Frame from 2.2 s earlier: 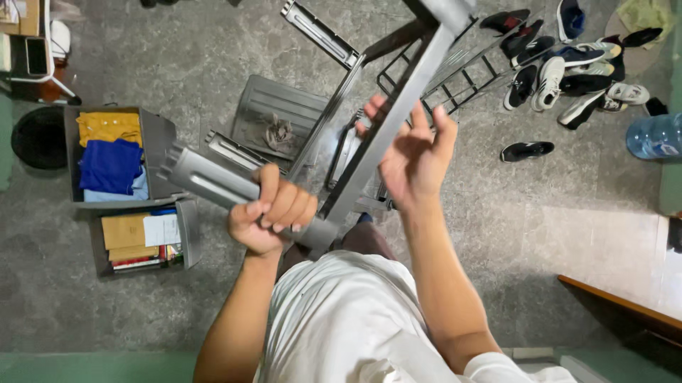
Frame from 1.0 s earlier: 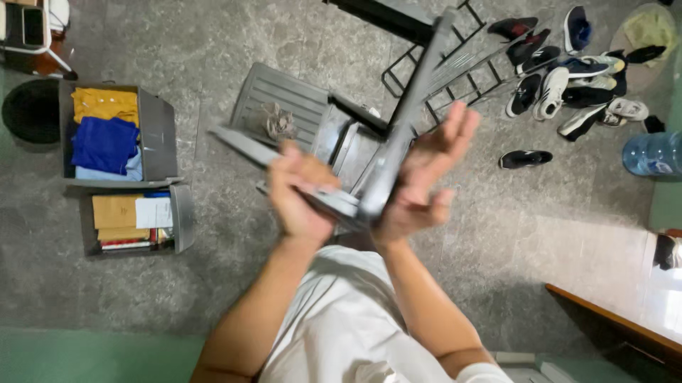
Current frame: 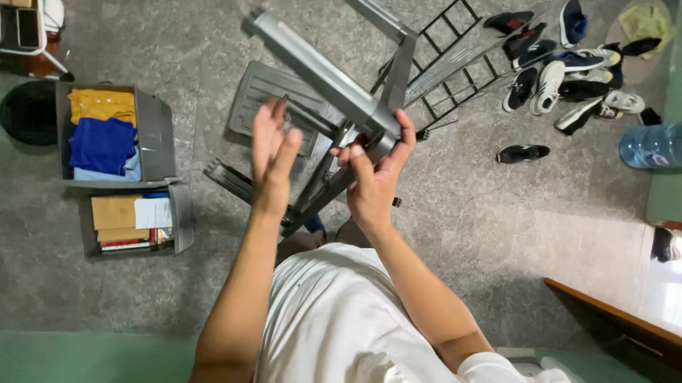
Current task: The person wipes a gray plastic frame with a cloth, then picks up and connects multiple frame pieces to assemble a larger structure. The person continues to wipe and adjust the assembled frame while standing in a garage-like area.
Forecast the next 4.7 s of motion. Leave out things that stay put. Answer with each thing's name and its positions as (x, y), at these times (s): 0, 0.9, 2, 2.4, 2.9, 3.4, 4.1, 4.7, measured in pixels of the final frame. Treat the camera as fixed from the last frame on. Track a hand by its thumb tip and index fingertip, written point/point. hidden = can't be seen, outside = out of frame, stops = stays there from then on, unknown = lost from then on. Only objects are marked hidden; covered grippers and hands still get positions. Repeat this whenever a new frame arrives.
single-tier gray plastic frame with four legs: (346, 122) (348, 141) (347, 137) (363, 159) (338, 166) (323, 170) (385, 159) (419, 172)
left hand: (295, 137)/(270, 94) (302, 130)/(303, 142) (296, 96)/(306, 114) (316, 139)/(316, 150) (308, 211)/(301, 209) (297, 213)/(297, 205) (328, 173)/(327, 160) (371, 185)/(368, 179)
right hand: (354, 147)/(399, 114) (384, 168)/(419, 121) (496, 181)/(502, 135) (450, 190)/(456, 133) (453, 139)/(446, 126) (399, 204)/(400, 190) (424, 245)/(447, 224) (459, 219)/(465, 203)

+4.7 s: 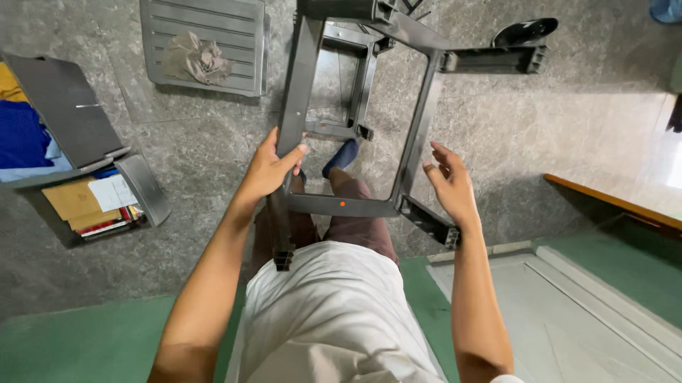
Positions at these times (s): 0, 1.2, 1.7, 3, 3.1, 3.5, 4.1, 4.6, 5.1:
single-tier gray plastic frame with four legs: (362, 117) (391, 88) (423, 94) (601, 294) (573, 293) (524, 282) (633, 371) (557, 352) (538, 319)
two-tier gray plastic frame: (336, 80) (337, 85) (336, 86) (161, 342) (145, 356) (108, 368) outside outside outside
left hand: (303, 148)/(300, 139) (305, 79)/(286, 68) (344, 70)/(348, 66) outside/(89, 245) outside/(70, 271) outside/(48, 308) outside/(15, 358) outside outside
right hand: (421, 169)/(428, 145) (380, 92)/(394, 87) (400, 110)/(416, 102) outside outside/(649, 239) outside/(622, 258) outside outside outside/(681, 322)

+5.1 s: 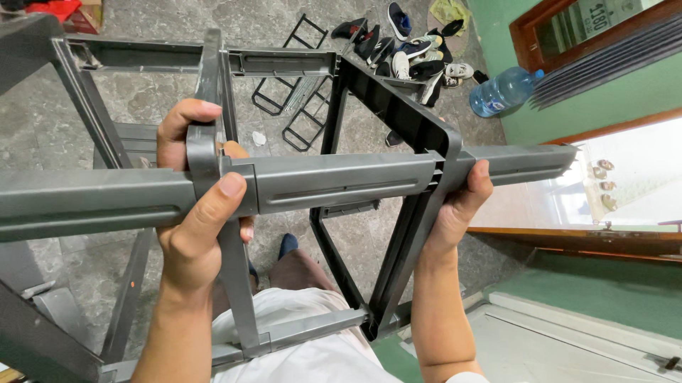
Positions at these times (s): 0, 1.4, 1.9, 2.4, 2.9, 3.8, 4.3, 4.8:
single-tier gray plastic frame with four legs: (400, 191) (412, 182) (397, 181) (390, 186) (389, 196) (355, 179) (356, 175) (358, 193)
two-tier gray plastic frame: (202, 202) (198, 170) (191, 172) (189, 177) (207, 187) (182, 197) (213, 178) (216, 190)
left hand: (237, 181)/(209, 113) (236, 140)/(224, 78) (232, 135)/(222, 77) (228, 129)/(217, 75) (242, 136)/(231, 90) (170, 105)/(161, 62) (276, 245)/(218, 179) (312, 297)/(311, 268)
right hand: (489, 169)/(447, 159) (502, 161)/(455, 153) (489, 159)/(440, 152) (478, 158)/(432, 153) (454, 147)/(421, 121) (355, 201)/(340, 172) (349, 186)/(343, 170) (347, 173)/(341, 170)

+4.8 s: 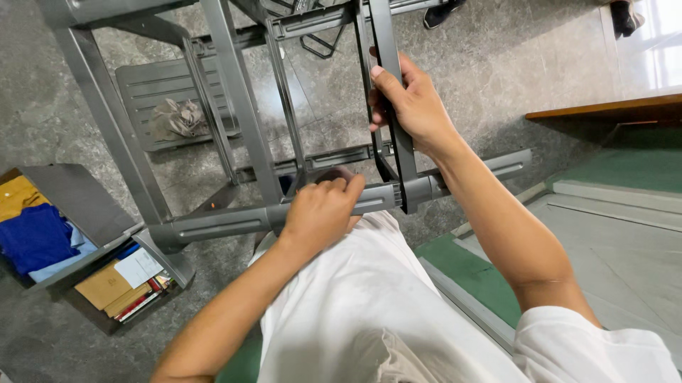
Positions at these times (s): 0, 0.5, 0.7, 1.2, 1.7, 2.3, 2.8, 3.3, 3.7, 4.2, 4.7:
single-tier gray plastic frame with four legs: (392, 96) (372, 95) (349, 75) (374, 52) (375, 47) (374, 47) (367, 57) (342, 59) (328, 72) (339, 88) (332, 120)
two-tier gray plastic frame: (229, 122) (230, 133) (214, 132) (195, 124) (197, 128) (207, 126) (201, 132) (191, 133) (180, 140) (175, 151) (183, 151)
left hand: (357, 219)/(350, 191) (354, 199)/(347, 166) (349, 187)/(339, 152) (386, 168)/(338, 138) (394, 144)/(350, 127) (393, 146)/(352, 128) (385, 155)/(341, 134) (365, 165)/(328, 140) (315, 158)/(302, 124) (271, 51)/(254, 30) unknown
right hand: (375, 72)/(368, 69) (436, 138)/(440, 127) (442, 163)/(440, 137) (451, 82)/(410, 78) (458, 69)/(415, 67) (449, 81)/(413, 72) (439, 93)/(410, 83) (452, 112)/(394, 61) (393, 145)/(364, 79) (348, 186)/(347, 116) (378, 235)/(367, 207)

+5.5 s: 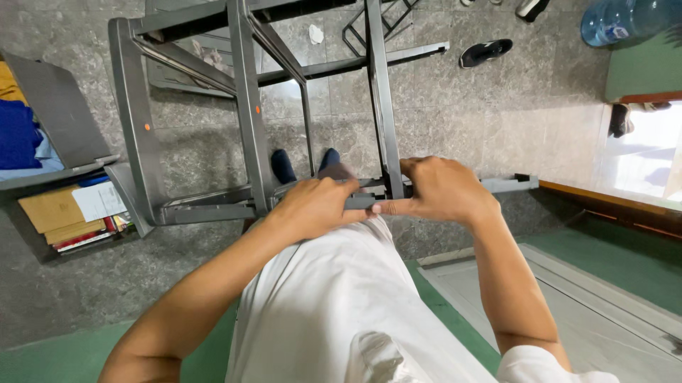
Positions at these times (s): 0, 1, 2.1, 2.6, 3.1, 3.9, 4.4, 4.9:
single-tier gray plastic frame with four legs: (386, 112) (438, 77) (453, 71) (459, 78) (452, 75) (455, 71) (449, 76) (451, 66)
two-tier gray plastic frame: (245, 117) (250, 98) (258, 115) (259, 121) (251, 125) (253, 121) (254, 125) (251, 128)
left hand: (370, 219)/(356, 195) (422, 158)/(398, 139) (468, 161)/(422, 149) (468, 165)/(428, 147) (465, 168)/(429, 145) (469, 171)/(427, 153) (458, 153)/(426, 127) (467, 167)/(429, 140)
right hand: (380, 219)/(406, 183) (512, 110)/(472, 119) (573, 91)/(511, 85) (574, 105)/(499, 100) (575, 102)/(504, 100) (566, 103)/(490, 102) (556, 103)/(490, 96) (549, 113)/(492, 98)

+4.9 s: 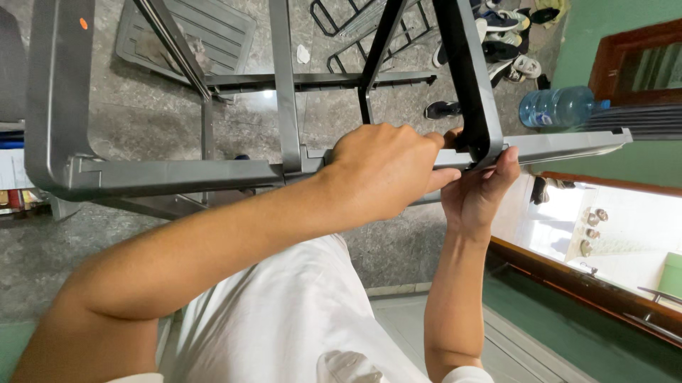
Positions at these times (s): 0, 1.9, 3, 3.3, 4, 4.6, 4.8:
single-tier gray plastic frame with four legs: (448, 96) (380, 126) (383, 124) (401, 119) (405, 112) (401, 109) (401, 106)
two-tier gray plastic frame: (256, 106) (214, 121) (252, 117) (257, 113) (260, 114) (251, 122) (252, 124)
left hand: (453, 182)/(420, 155) (371, 54)/outside (369, 205)/(355, 166) (401, 189)/(387, 160) (406, 189)/(388, 162) (412, 194)/(390, 164) (406, 190)/(385, 164)
right hand: (517, 152)/(472, 132) (366, 163)/(370, 170) (423, 170)/(403, 161) (461, 161)/(430, 156) (466, 165)/(433, 156) (469, 156)/(436, 151) (465, 154)/(435, 148)

